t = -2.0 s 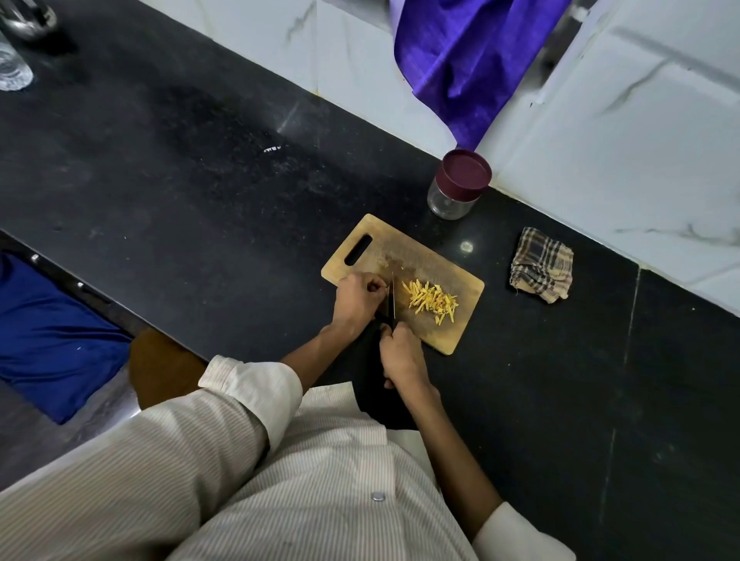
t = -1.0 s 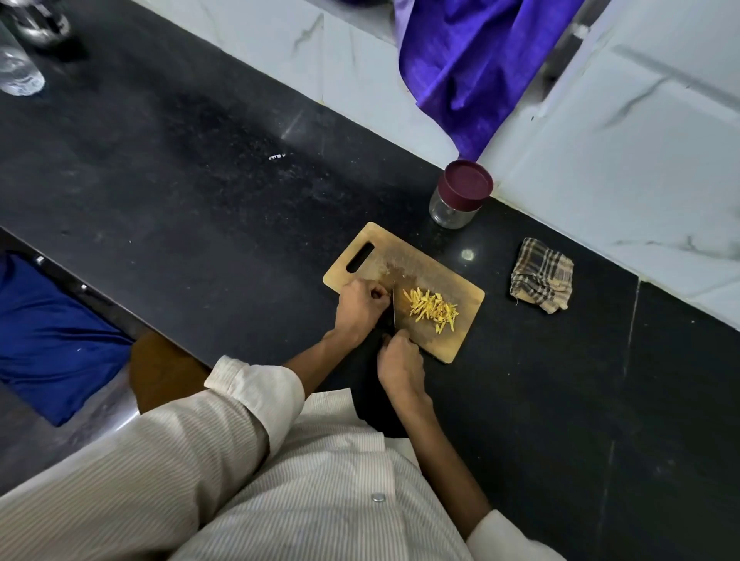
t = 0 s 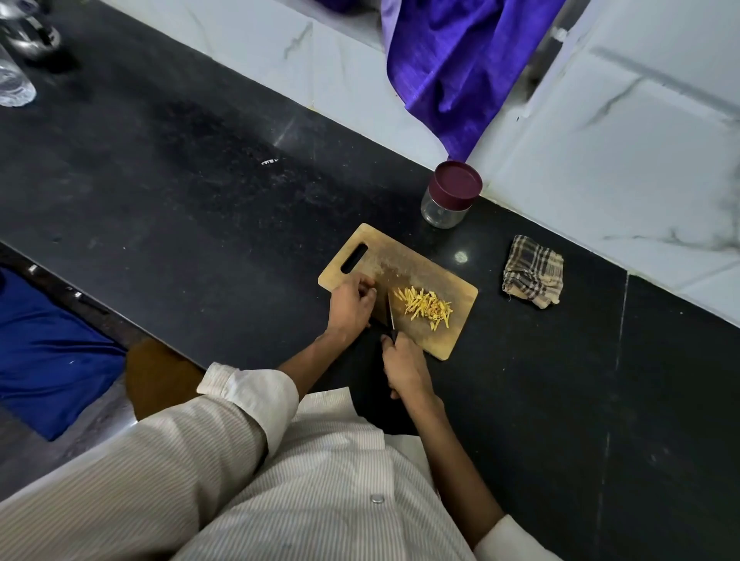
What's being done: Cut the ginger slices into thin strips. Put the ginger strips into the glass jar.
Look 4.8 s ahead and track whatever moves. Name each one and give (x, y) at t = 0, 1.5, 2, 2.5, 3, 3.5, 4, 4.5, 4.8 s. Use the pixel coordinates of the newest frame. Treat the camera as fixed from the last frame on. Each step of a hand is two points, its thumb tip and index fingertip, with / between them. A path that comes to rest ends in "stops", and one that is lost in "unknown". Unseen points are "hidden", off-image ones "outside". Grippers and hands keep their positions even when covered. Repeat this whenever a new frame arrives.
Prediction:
small knife with black handle: (393, 329) (407, 327) (473, 348) (486, 341) (484, 343) (487, 337) stops
clear glass jar: (444, 207) (444, 207) (444, 207) (444, 207) (444, 207) (444, 207) (443, 210) (435, 213) (412, 264)
maroon jar lid: (456, 183) (456, 183) (456, 183) (456, 183) (456, 183) (456, 183) (453, 178) (469, 200) (448, 273)
left hand: (370, 288)/(371, 285) (402, 290)/(393, 292) (415, 292)/(415, 288) (433, 301)/(436, 294) (426, 308)/(429, 299) (434, 262)/(432, 252) (431, 221)/(424, 186) (415, 219)/(418, 189) (404, 233)/(404, 228)
right hand: (386, 334)/(387, 346) (400, 335)/(409, 340) (473, 354)/(465, 357) (485, 338)/(491, 336) (483, 342)/(493, 343) (476, 274)/(487, 273) (433, 178)/(472, 152) (452, 187)/(489, 179) (454, 251)/(461, 260)

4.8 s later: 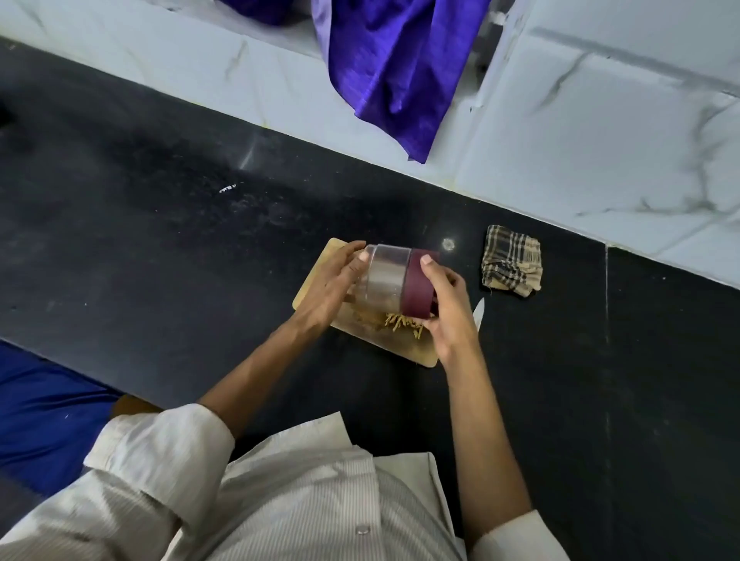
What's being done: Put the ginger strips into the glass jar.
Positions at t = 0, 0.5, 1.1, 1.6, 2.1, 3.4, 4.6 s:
clear glass jar: (383, 278) (352, 306) (346, 311) (350, 310) (348, 309) (422, 311) (367, 303)
maroon jar lid: (420, 283) (385, 320) (379, 322) (384, 323) (383, 320) (528, 372) (534, 380)
left hand: (365, 252)/(368, 243) (351, 275)/(361, 267) (342, 283)/(357, 289) (345, 282)/(358, 289) (343, 277)/(358, 286) (430, 282)/(436, 294) (367, 342)/(351, 267)
right hand: (420, 262)/(432, 267) (390, 303)/(390, 290) (374, 329)/(395, 282) (382, 312)/(399, 283) (383, 317)/(411, 270) (507, 389)/(540, 343) (358, 320)/(405, 267)

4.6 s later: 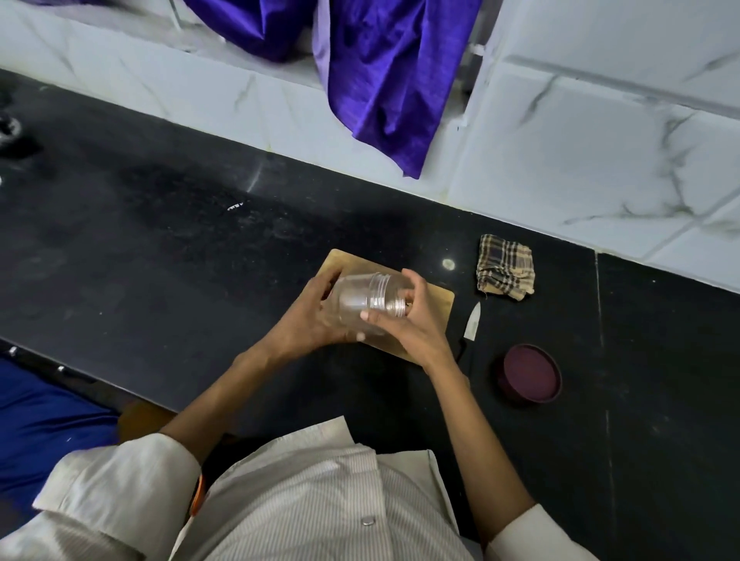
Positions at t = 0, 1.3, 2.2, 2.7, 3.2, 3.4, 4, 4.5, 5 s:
clear glass jar: (367, 302) (338, 293) stops
left hand: (366, 332)/(351, 265) (343, 324)/(331, 259) stops
right hand: (358, 315)/(401, 268) (414, 322)/(417, 307) (385, 281)/(381, 271) (391, 320)/(403, 300) (414, 311)/(411, 306) (418, 301)/(414, 295) (408, 293)/(402, 291) (393, 314)/(392, 300) (398, 282)/(397, 275)

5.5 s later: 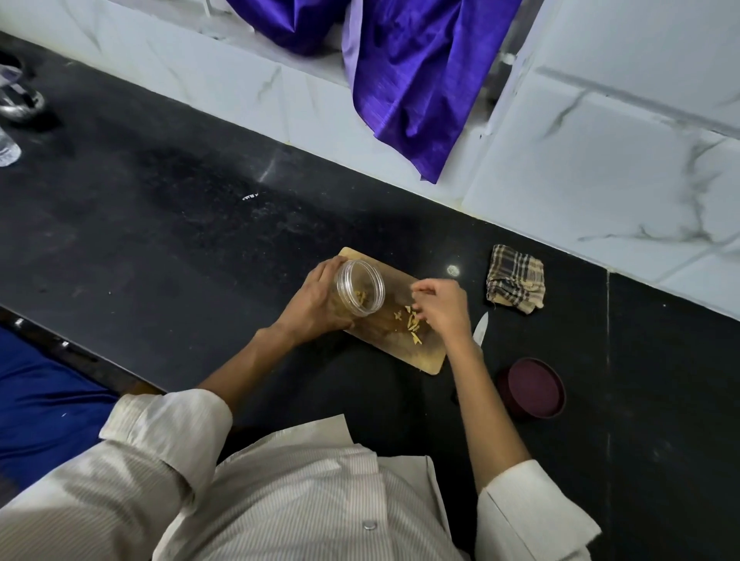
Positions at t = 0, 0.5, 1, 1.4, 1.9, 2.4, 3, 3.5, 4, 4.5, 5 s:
pile of thin ginger strips: (413, 323) (409, 321) (399, 320) (404, 326) (361, 296) (410, 332) (358, 297) stops
right hand: (421, 295)/(412, 288) (427, 314)/(412, 311) (418, 334)/(401, 310) (421, 329)/(412, 305) (390, 313)/(372, 285) (441, 333)/(426, 307) (411, 343)/(401, 328) (428, 328)/(422, 318) (375, 284)/(366, 273) (412, 329)/(418, 322) (414, 335)/(412, 333)

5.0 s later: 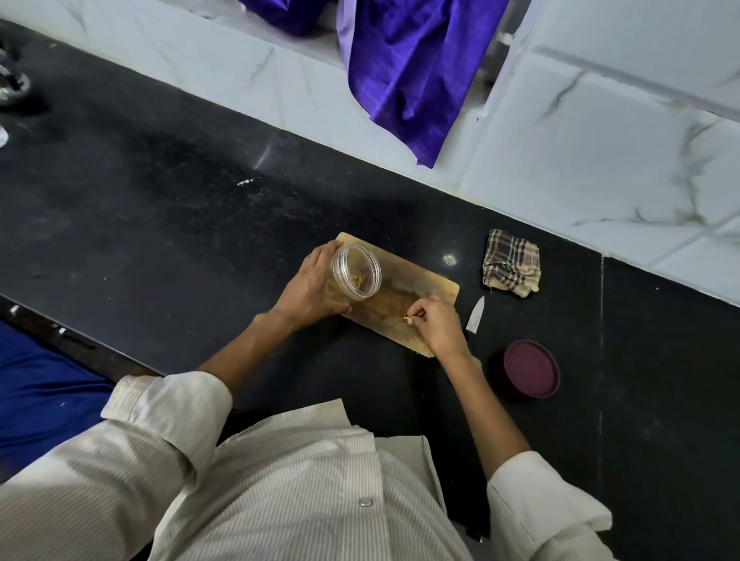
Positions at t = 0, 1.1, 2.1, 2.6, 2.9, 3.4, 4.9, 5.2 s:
clear glass jar: (350, 275) (350, 274) (350, 275) (351, 275) (351, 276) (352, 279) (402, 290) (398, 287)
maroon jar lid: (531, 369) (531, 369) (531, 369) (531, 369) (531, 369) (531, 369) (519, 371) (490, 312)
pile of thin ginger strips: (356, 280) (356, 280) (356, 280) (356, 279) (357, 281) (356, 284) (405, 296) (396, 296)
left hand: (352, 308)/(338, 242) (353, 310)/(339, 242) (352, 309)/(338, 242) (352, 310)/(339, 242) (352, 310)/(339, 243) (356, 312)/(341, 246) (402, 329)/(398, 255) (396, 328)/(392, 254)
right hand: (411, 318)/(409, 316) (423, 299)/(415, 292) (436, 299)/(431, 292) (422, 318)/(417, 316) (419, 322)/(416, 325) (404, 266)/(402, 264) (497, 378)/(516, 340) (470, 315)/(495, 278)

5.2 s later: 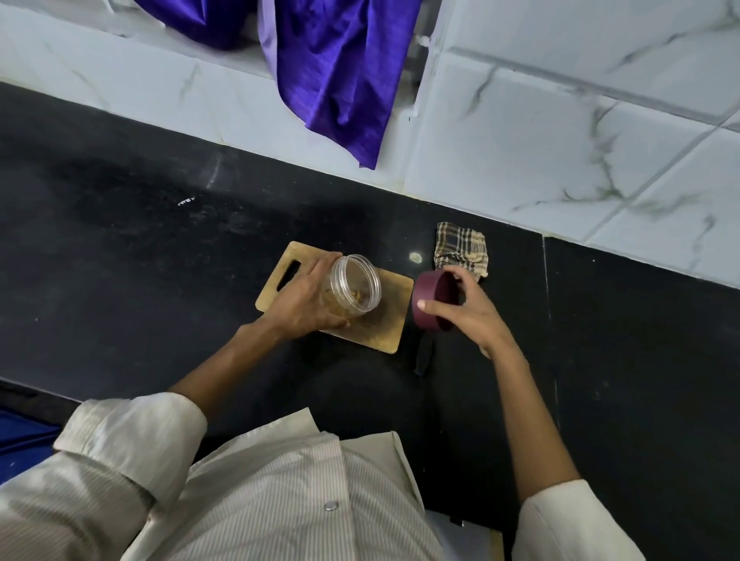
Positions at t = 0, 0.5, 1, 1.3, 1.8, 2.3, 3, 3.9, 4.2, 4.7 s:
clear glass jar: (348, 288) (342, 297) (340, 298) (338, 300) (342, 302) (345, 296) (344, 302) (339, 307) (346, 276) (374, 211)
maroon jar lid: (435, 300) (373, 288) (364, 292) (362, 294) (367, 298) (371, 291) (369, 299) (364, 297) (366, 254) (384, 179)
pile of thin ginger strips: (350, 297) (330, 308) (335, 309) (333, 311) (338, 310) (342, 304) (340, 310) hidden hidden hidden
left hand: (351, 328)/(339, 256) (347, 332)/(340, 263) (349, 333)/(343, 263) (348, 333)/(342, 262) (354, 333)/(352, 264) (353, 328)/(357, 253) (354, 333)/(354, 261) (356, 337)/(347, 267) (367, 304)/(344, 239) (362, 222)/(346, 176)
right hand: (419, 305)/(440, 268) (367, 311)/(369, 254) (356, 298)/(368, 261) (358, 312)/(370, 256) (370, 291)/(379, 272) (375, 299)/(384, 260) (369, 289)/(377, 266) (354, 309)/(365, 263) (353, 280)/(376, 234) (369, 206)/(396, 166)

